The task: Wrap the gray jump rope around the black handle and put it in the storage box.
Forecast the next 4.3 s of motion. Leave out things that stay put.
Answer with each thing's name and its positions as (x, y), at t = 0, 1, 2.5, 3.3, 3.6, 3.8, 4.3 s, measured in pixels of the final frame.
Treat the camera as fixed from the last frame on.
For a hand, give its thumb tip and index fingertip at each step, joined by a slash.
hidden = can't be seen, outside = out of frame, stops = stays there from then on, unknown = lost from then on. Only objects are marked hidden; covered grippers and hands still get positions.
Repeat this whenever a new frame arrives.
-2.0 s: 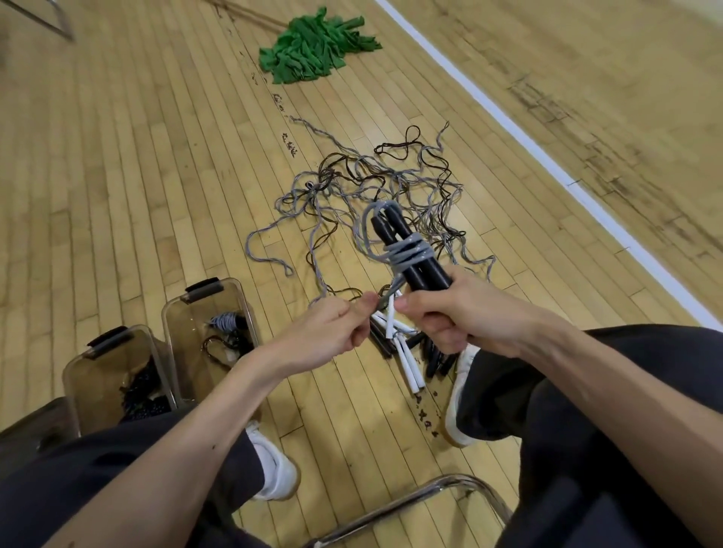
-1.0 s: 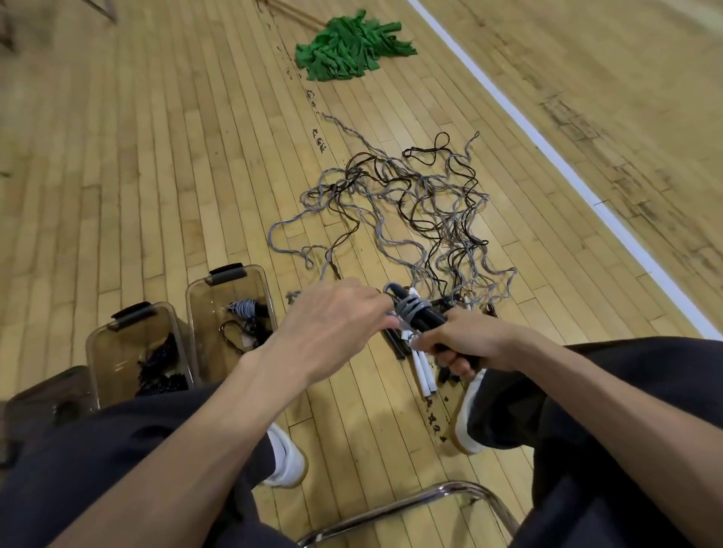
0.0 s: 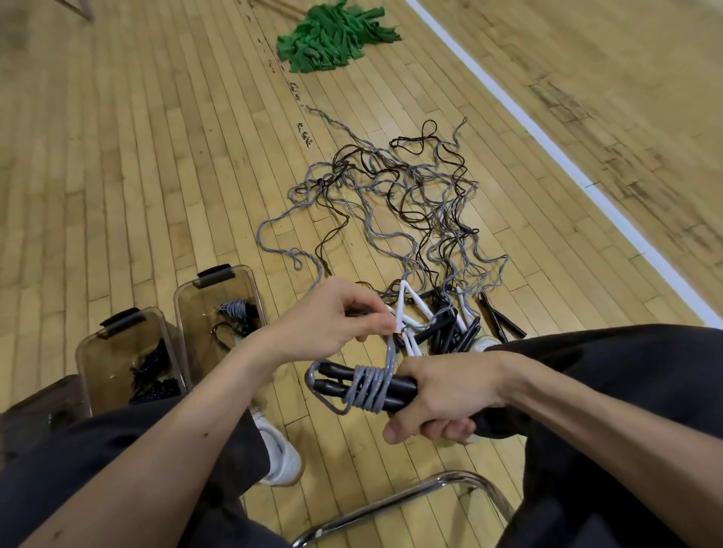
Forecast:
gray jump rope with black handles: (378, 390) (399, 256) (378, 379) (375, 330) (372, 296) (373, 280) (417, 232)
left hand: (404, 322)/(396, 333) (379, 270)/(382, 300) (404, 365)/(387, 350) (397, 298)/(381, 325) (375, 288)/(382, 292) (367, 271)/(398, 270) (378, 265)/(386, 300)
right hand: (386, 437)/(416, 421) (384, 287)/(394, 303) (393, 405)/(413, 399) (386, 377)/(385, 376) (372, 339)/(380, 342) (373, 322)/(398, 328) (403, 272)/(422, 284)

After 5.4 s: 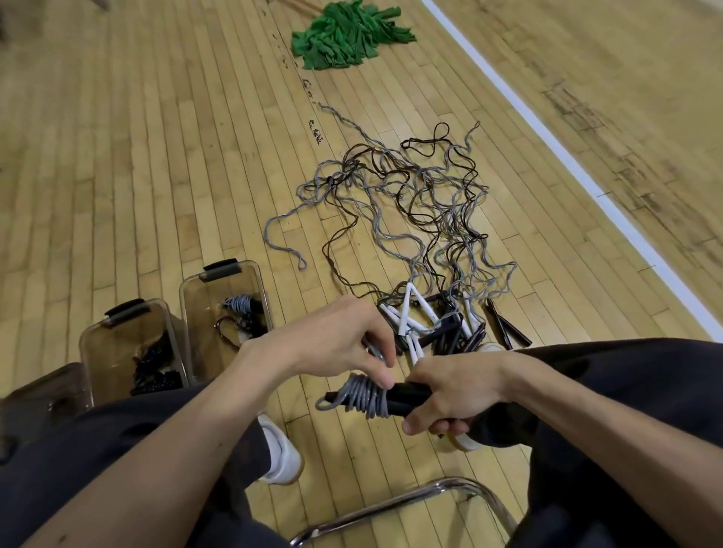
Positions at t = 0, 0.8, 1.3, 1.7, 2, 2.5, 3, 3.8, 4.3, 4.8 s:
gray jump rope with black handles: (382, 398) (398, 339) (423, 270) (426, 269) (407, 289) (393, 372) (383, 399) (432, 256) (413, 284) (407, 339)
left hand: (403, 381)/(396, 366) (398, 334)/(397, 361) (405, 284)/(414, 310) (405, 311)/(398, 318) (396, 309)/(384, 314) (407, 360)/(399, 347) (407, 368)/(404, 373) (397, 293)/(398, 329) (392, 322)/(385, 330) (401, 333)/(390, 332)
right hand: (401, 425)/(424, 420) (397, 387)/(439, 385) (403, 310)/(423, 323) (410, 308)/(424, 310) (400, 324)/(415, 328) (397, 400)/(414, 394) (399, 439)/(419, 436) (410, 292)/(422, 293) (402, 325)/(407, 322) (395, 375)/(404, 371)

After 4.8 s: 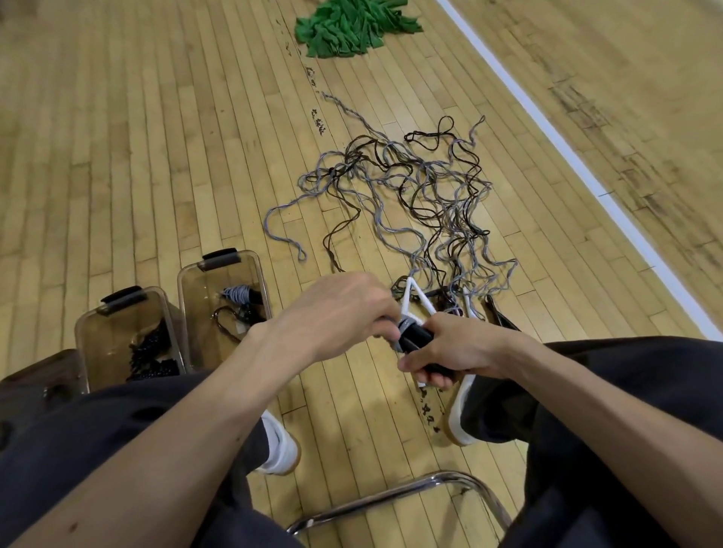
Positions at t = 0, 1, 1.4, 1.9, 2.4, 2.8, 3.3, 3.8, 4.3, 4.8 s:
gray jump rope with black handles: (410, 333) (394, 301) (402, 273) (409, 264) (404, 275) (382, 363) (375, 372) (399, 271) (409, 267) (408, 322)
left hand: (405, 327)/(393, 325) (394, 286)/(408, 299) (382, 285)/(403, 286) (407, 294)/(404, 314) (397, 308)/(387, 311) (417, 356)/(400, 339) (431, 344)/(418, 342) (385, 291)/(393, 302) (399, 301)/(409, 310) (403, 340)/(390, 335)
right hand: (397, 369)/(406, 365) (406, 358)/(391, 359) (395, 311)/(393, 315) (405, 289)/(409, 299) (403, 303)/(411, 309) (392, 385)/(407, 387) (401, 403)/(415, 402) (407, 329)/(405, 318) (405, 301)/(406, 305) (403, 347)/(414, 352)

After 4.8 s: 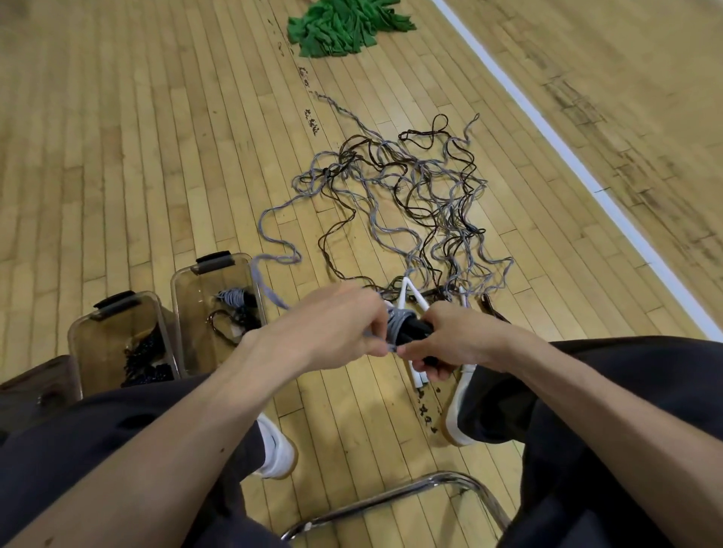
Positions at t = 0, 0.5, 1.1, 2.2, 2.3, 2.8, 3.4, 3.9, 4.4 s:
gray jump rope with black handles: (400, 325) (371, 376) (371, 340) (404, 292) (405, 294) (373, 374) (390, 299) (359, 265) (211, 339)
left hand: (394, 344)/(381, 338) (420, 368)/(403, 356) (411, 296)/(398, 320) (396, 335)/(392, 348) (397, 353)/(397, 351) (407, 351)/(395, 345) (387, 280)/(397, 286) (345, 278)/(360, 278) (225, 334)/(228, 350)
right hand: (395, 351)/(406, 355) (392, 402)/(393, 392) (378, 365)/(385, 371) (394, 325)/(420, 324) (398, 328)/(421, 326) (390, 406)/(405, 384) (411, 310)/(398, 345) (355, 282)/(377, 304) (219, 361)/(240, 344)

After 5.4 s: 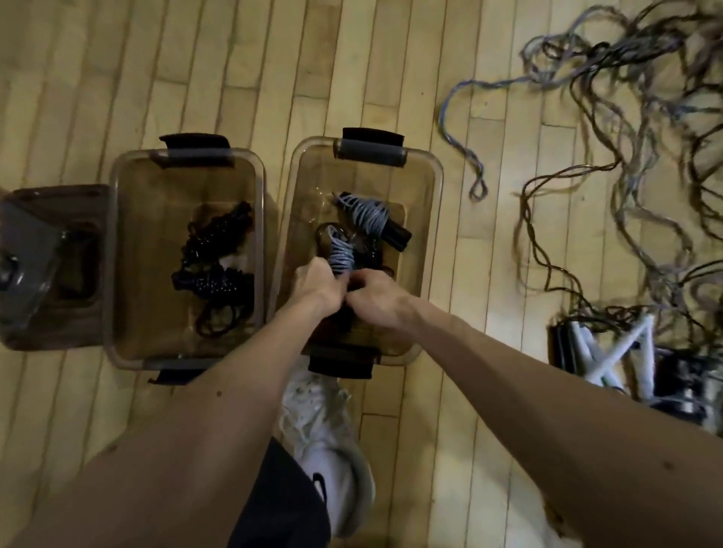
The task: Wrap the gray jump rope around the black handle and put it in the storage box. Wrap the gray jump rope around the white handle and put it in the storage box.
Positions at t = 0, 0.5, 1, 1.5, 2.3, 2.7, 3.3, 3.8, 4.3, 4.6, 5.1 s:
gray jump rope with white handles: (633, 350) (633, 350) (625, 343) (648, 366) hidden hidden hidden hidden hidden outside outside
left hand: (346, 271)/(334, 275) (610, 251)/(600, 253) (640, 336)/(635, 343) (661, 336)/(660, 342) unknown
right hand: (348, 294)/(337, 287) (608, 342)/(590, 344) (649, 345)/(653, 337) (670, 326)/(655, 332) unknown

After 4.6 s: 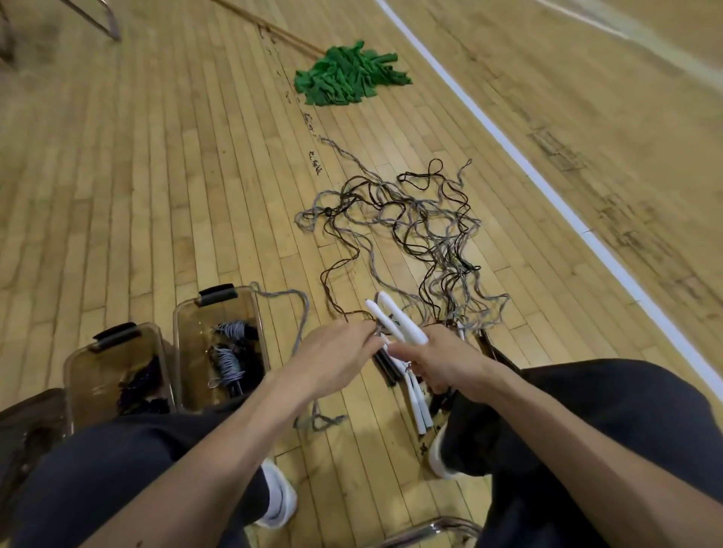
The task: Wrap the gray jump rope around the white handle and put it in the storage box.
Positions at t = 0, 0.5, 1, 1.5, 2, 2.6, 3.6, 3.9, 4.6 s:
gray jump rope with white handles: (400, 324) (371, 373) (368, 377) (364, 353) (409, 270) (371, 324) (358, 326) (378, 292) (362, 335)
left hand: (382, 334)/(372, 346) (368, 375)/(354, 362) (383, 381)/(369, 369) (380, 292)/(371, 322) (372, 269)/(359, 320) (353, 329)/(329, 341) (361, 324)/(355, 319) (364, 286)/(359, 314) (361, 346)/(342, 353)
right hand: (385, 347)/(398, 358) (366, 397)/(388, 397) (356, 395)/(403, 395) (353, 365)/(399, 375) (403, 261)/(416, 313) (355, 322)/(388, 355) (354, 320)/(382, 362) (379, 281)/(382, 330) (350, 315)/(373, 358)

